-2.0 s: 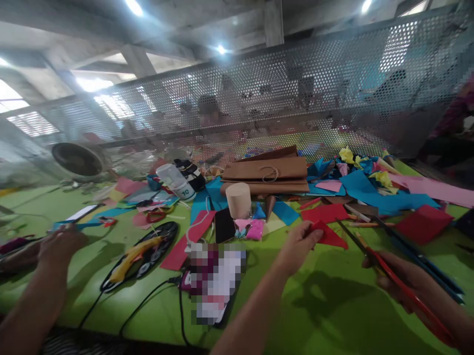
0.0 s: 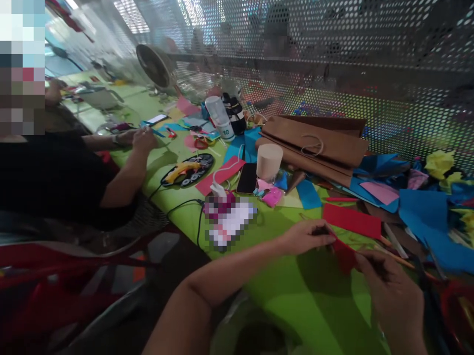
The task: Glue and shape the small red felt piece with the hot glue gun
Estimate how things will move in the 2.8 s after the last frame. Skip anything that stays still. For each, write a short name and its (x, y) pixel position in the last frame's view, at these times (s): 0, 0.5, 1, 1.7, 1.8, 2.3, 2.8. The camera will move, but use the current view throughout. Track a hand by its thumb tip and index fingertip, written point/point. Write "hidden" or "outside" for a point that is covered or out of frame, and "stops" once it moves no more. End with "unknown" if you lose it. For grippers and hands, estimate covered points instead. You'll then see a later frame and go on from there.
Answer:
small red felt triangle: (344, 254) (342, 254) (343, 254) (347, 251) (348, 251) (345, 250) (355, 251)
left hand: (340, 241)/(334, 242) (340, 241)/(336, 242) (340, 242)/(337, 242) (340, 235)/(330, 235) (340, 235)/(331, 235) (341, 239)/(338, 239) (324, 225)/(328, 219)

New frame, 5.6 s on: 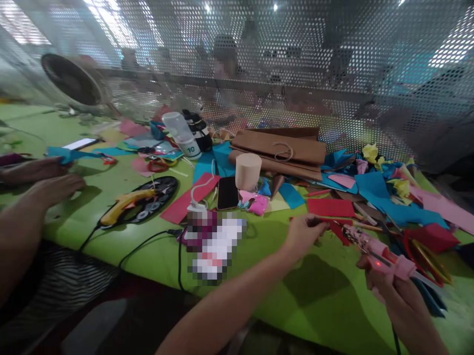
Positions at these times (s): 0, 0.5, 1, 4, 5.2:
small red felt triangle: (337, 230) (337, 230) (337, 229) (337, 229) (327, 223)
pink hot glue gun: (381, 255) (380, 254) (381, 254) (378, 252) (367, 252)
right hand: (371, 268)/(363, 265) (368, 268)/(364, 270) (368, 266)/(364, 269) (365, 265)/(362, 267) (355, 263)/(354, 269)

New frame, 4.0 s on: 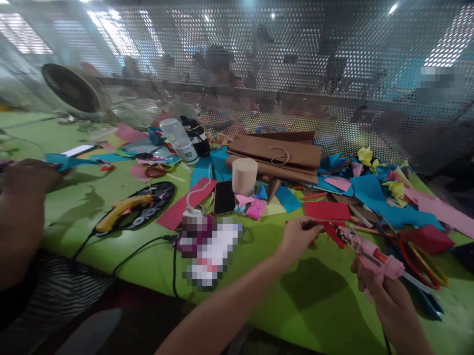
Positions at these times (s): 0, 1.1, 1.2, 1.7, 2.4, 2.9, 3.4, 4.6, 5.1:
small red felt triangle: (333, 233) (322, 226) (324, 226) (326, 228) (326, 228) (331, 230) (331, 228) (335, 227) (338, 227)
pink hot glue gun: (373, 255) (362, 255) (363, 255) (366, 255) (367, 256) (371, 256) (371, 256) outside hidden
right hand: (360, 268)/(357, 270) (350, 267)/(350, 273) (350, 268)/(351, 273) (353, 268)/(354, 271) (351, 269)/(351, 271) (357, 268)/(354, 271) (357, 269)/(357, 272) outside unknown

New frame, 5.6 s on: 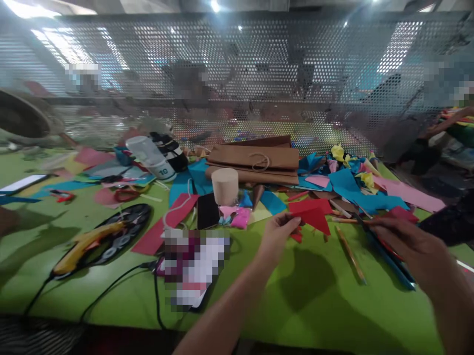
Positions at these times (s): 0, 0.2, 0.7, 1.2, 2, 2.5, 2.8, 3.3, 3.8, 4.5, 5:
small red felt triangle: (315, 219) (309, 213) (319, 212) (320, 210) (313, 225) (313, 221) (307, 228) (311, 221) stops
small red felt triangle: (296, 236) (296, 236) (292, 229) (295, 222) (302, 223) hidden hidden hidden hidden hidden hidden
left hand: (303, 217)/(299, 220) (297, 213)/(294, 217) (283, 220)/(282, 217) (286, 225)/(286, 221) (304, 224)/(294, 220) (291, 210)/(294, 212) (298, 214)/(293, 215) (300, 219)/(295, 217) (303, 221)/(300, 219) (305, 223)/(302, 219) (307, 219)/(301, 220)
right hand: (361, 226)/(355, 220) (320, 214)/(317, 210) (324, 216)/(326, 214) (324, 214)/(324, 212) (319, 223)/(316, 221) (319, 220)/(319, 220) (314, 225)/(315, 225) (319, 219)/(319, 218) stops

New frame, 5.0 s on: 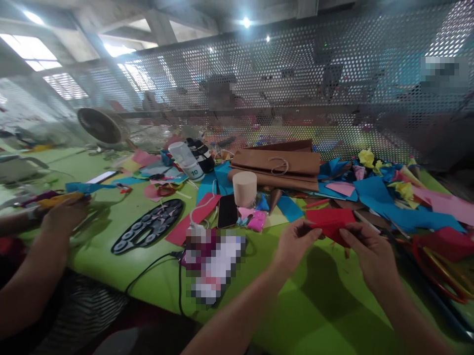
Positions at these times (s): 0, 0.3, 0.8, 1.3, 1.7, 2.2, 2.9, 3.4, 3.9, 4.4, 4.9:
small red felt triangle: (333, 230) (333, 230) (333, 231) (334, 233) (334, 238) (335, 239) (334, 241) stops
right hand: (341, 230)/(342, 229) (341, 231)/(343, 230) (340, 230)/(344, 230) (341, 230)/(341, 223) (341, 231)/(342, 228) (341, 231)/(342, 230) (337, 233)/(339, 233) (335, 236)/(336, 232) (332, 237)/(333, 235) (333, 236)/(334, 235) (335, 235)/(336, 235)

